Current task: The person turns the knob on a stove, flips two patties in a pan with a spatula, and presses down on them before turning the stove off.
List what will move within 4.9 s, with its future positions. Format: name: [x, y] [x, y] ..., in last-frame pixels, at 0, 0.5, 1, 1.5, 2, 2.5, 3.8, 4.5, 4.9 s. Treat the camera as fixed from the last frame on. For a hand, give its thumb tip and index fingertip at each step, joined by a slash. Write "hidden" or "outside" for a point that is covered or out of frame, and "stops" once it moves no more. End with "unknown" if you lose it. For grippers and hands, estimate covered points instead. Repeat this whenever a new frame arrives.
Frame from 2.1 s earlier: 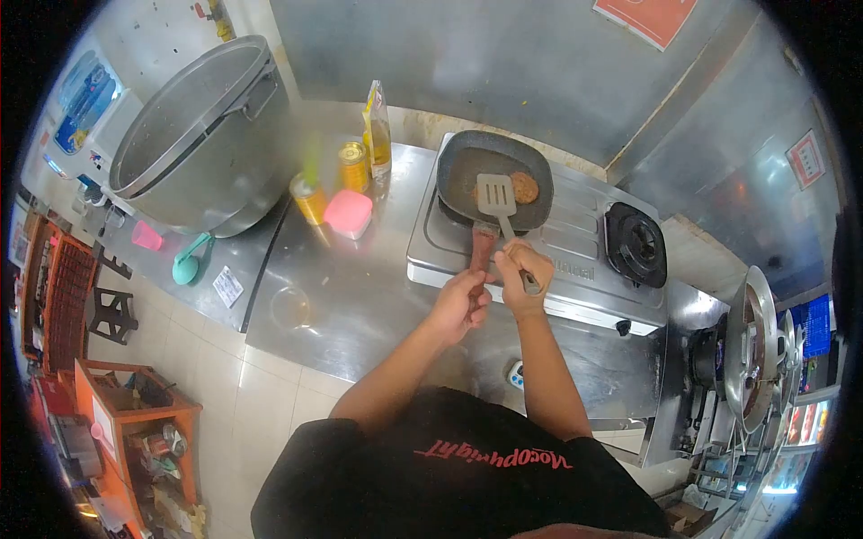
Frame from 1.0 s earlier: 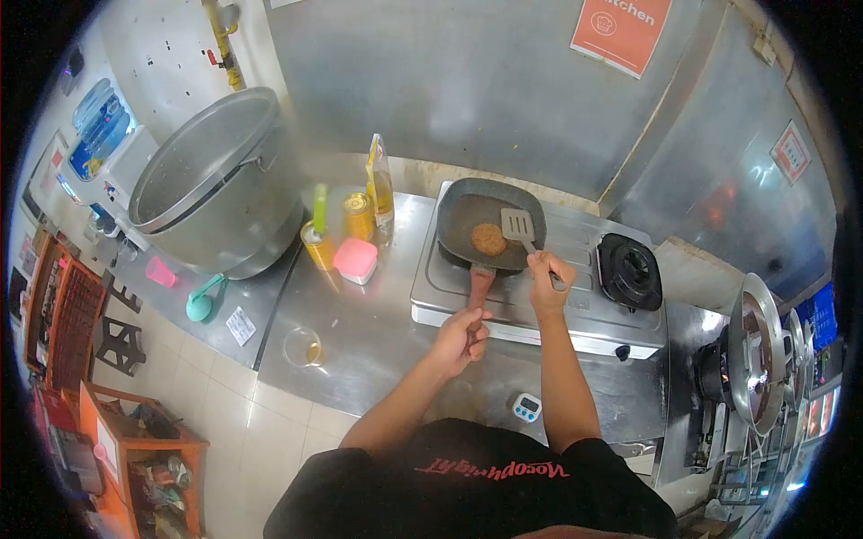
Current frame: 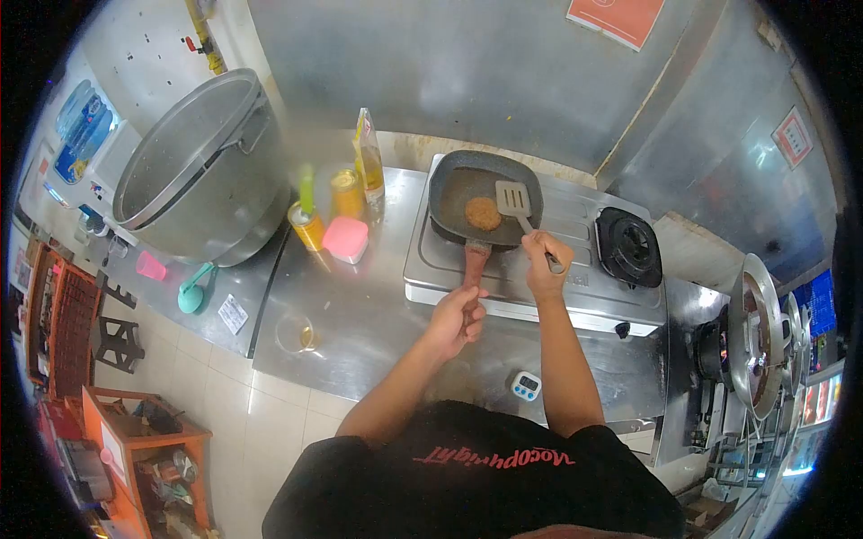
grey slotted spatula: [523, 221] [522, 221] [522, 221] [521, 221] [521, 221] [521, 225] [522, 225] [572, 186] [577, 225]
right hand: [527, 239]/[539, 258] [525, 240]/[538, 259] [524, 241]/[538, 260] [523, 240]/[536, 259] [523, 242]/[537, 260] [522, 248]/[537, 266] [523, 244]/[535, 262] [610, 229]/[600, 224] [620, 263]/[605, 257]

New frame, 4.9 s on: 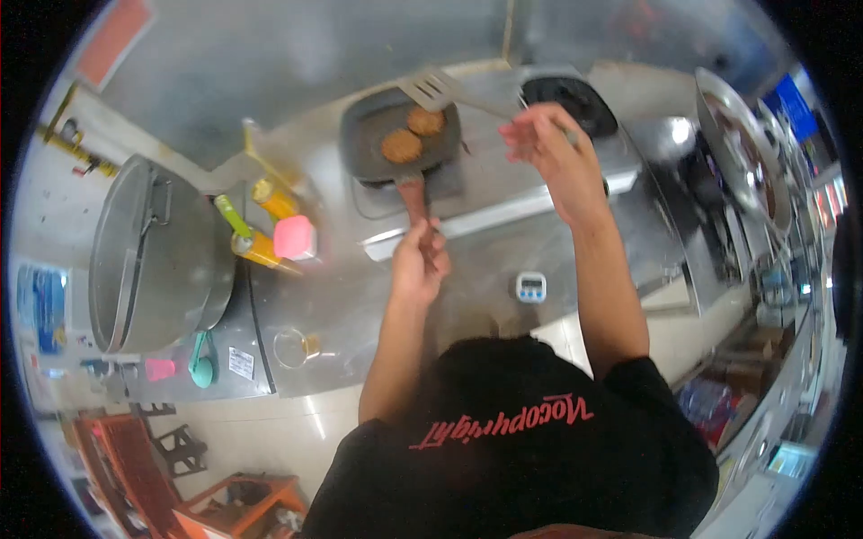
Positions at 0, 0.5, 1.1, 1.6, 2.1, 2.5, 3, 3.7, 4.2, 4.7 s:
grey slotted spatula: [472, 102] [505, 109] [451, 135] [444, 149] [435, 149] [431, 151] [430, 150] [424, 151] [414, 152] [409, 152]
left hand: [423, 224]/[436, 226] [420, 222]/[435, 224] [420, 227]/[438, 229] [421, 227]/[437, 230] [419, 228]/[437, 230] [419, 226]/[438, 228] [417, 229]/[425, 232] [466, 180]/[456, 131] [462, 169]/[452, 141] [459, 167]/[444, 142]
right hand: [541, 117]/[522, 120] [556, 143]/[532, 132] [501, 156]/[483, 153] [478, 164]/[468, 160] [467, 165]/[462, 164] [467, 162]/[460, 164] [465, 163]/[462, 165] [465, 177]/[465, 170] [465, 176]/[461, 172] [475, 173]/[470, 172]

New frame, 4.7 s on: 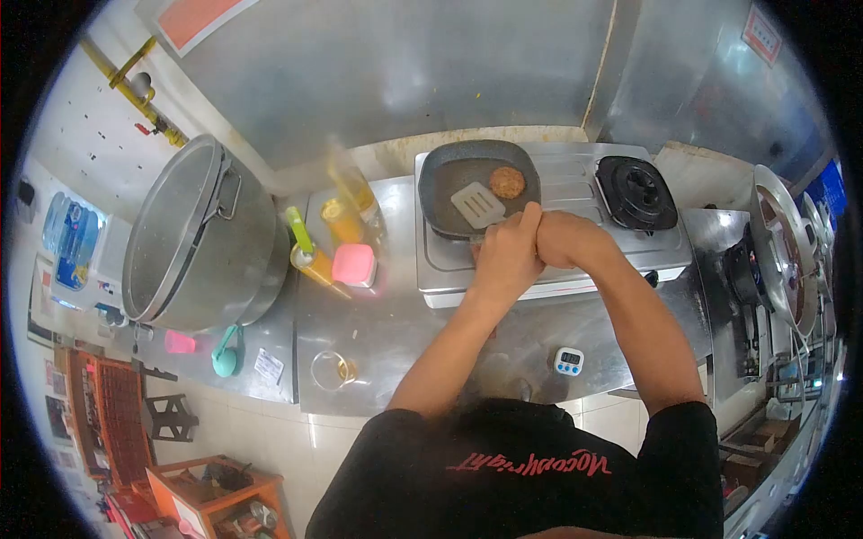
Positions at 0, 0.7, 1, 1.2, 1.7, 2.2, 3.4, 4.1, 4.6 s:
grey slotted spatula: [495, 220] [494, 222] [493, 221] [493, 222] [494, 222] [496, 222] [500, 219] [549, 200] [521, 188]
left hand: [540, 247]/[534, 222] [538, 246]/[530, 222] [540, 246]/[530, 221] [540, 246]/[530, 220] [538, 246]/[528, 221] [541, 243]/[531, 220] [539, 249]/[530, 224] [488, 297]/[491, 288] [489, 302]/[493, 294]
right hand: [549, 251]/[544, 249] [548, 250]/[542, 246] [546, 249]/[541, 247] [549, 249]/[545, 248] [548, 249]/[544, 250] [548, 247]/[543, 248] [548, 247]/[545, 246] [584, 212]/[584, 210] [558, 201]/[555, 191]

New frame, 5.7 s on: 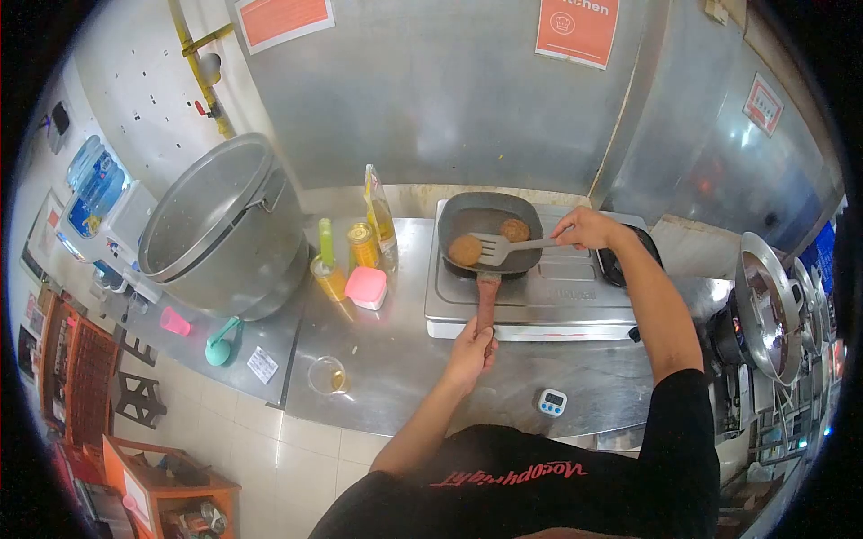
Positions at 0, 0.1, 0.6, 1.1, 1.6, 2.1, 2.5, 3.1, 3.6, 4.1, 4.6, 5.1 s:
grey slotted spatula: [519, 245] [513, 250] [533, 211] [513, 221] [508, 227] [506, 222] [504, 215] [501, 228] [542, 223] [550, 223] [538, 234] [507, 254]
round brown patty: [465, 249] [464, 248] [499, 206] [474, 228] [469, 218] stops
round brown patty: [514, 230] [514, 230] [514, 230] [514, 230] [514, 230] [514, 230] [514, 230] [514, 230] [514, 230] [516, 231] [481, 240] [481, 240]
right hand: [558, 244]/[556, 241] [551, 252]/[549, 250] [560, 237]/[557, 221] [548, 252]/[542, 237] [536, 254]/[528, 239] [525, 244]/[526, 237] [527, 233]/[529, 230] [527, 234]/[518, 233] [561, 240]/[560, 237] [568, 245]/[566, 240] [564, 250]/[556, 243] [535, 263]/[526, 261]

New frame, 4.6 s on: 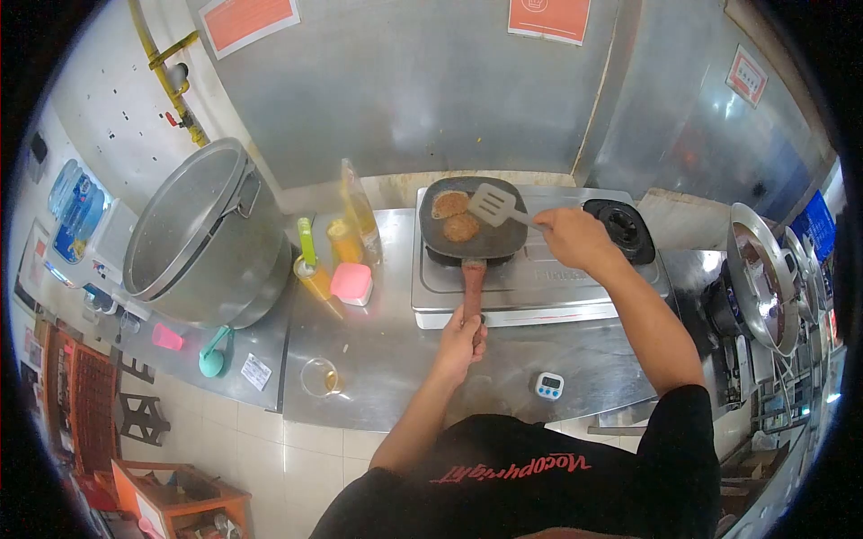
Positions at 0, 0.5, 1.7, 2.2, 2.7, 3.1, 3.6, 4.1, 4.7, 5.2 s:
grey slotted spatula: [520, 217] [490, 240] [485, 241] [489, 239] [533, 204] [531, 215] [506, 226] [501, 215] [508, 211] [494, 237]
round brown patty: [461, 228] [461, 228] [461, 228] [461, 228] [461, 228] [461, 228] [434, 227] [433, 224] [448, 236] [444, 233]
right hand: [549, 231]/[540, 225] [520, 247]/[510, 245] [513, 249]/[509, 252] [517, 248]/[514, 248] [564, 208]/[564, 207] [568, 214]/[563, 205] [544, 228]/[541, 222] [537, 217]/[532, 209] [545, 213]/[541, 203] [536, 239]/[533, 237]

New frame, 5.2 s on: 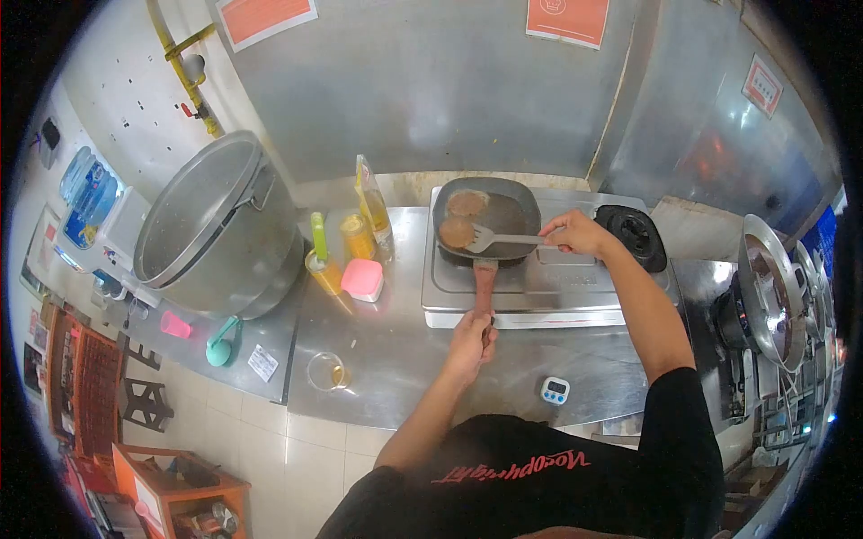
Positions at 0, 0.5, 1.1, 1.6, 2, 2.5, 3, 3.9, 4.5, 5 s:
grey slotted spatula: [507, 239] [530, 205] [523, 235] [520, 235] [520, 235] [519, 236] [521, 234] [524, 238] [524, 236] [534, 209]
round brown patty: [457, 233] [497, 208] [491, 223] stops
right hand: [549, 243]/[546, 240] [567, 238]/[560, 223] [554, 241]/[545, 238] [548, 245]/[544, 244] [545, 245]/[545, 246] [544, 245]/[545, 248] [546, 243]/[545, 243] [545, 248]/[544, 249] [546, 249]/[544, 247] [563, 234]/[565, 228]

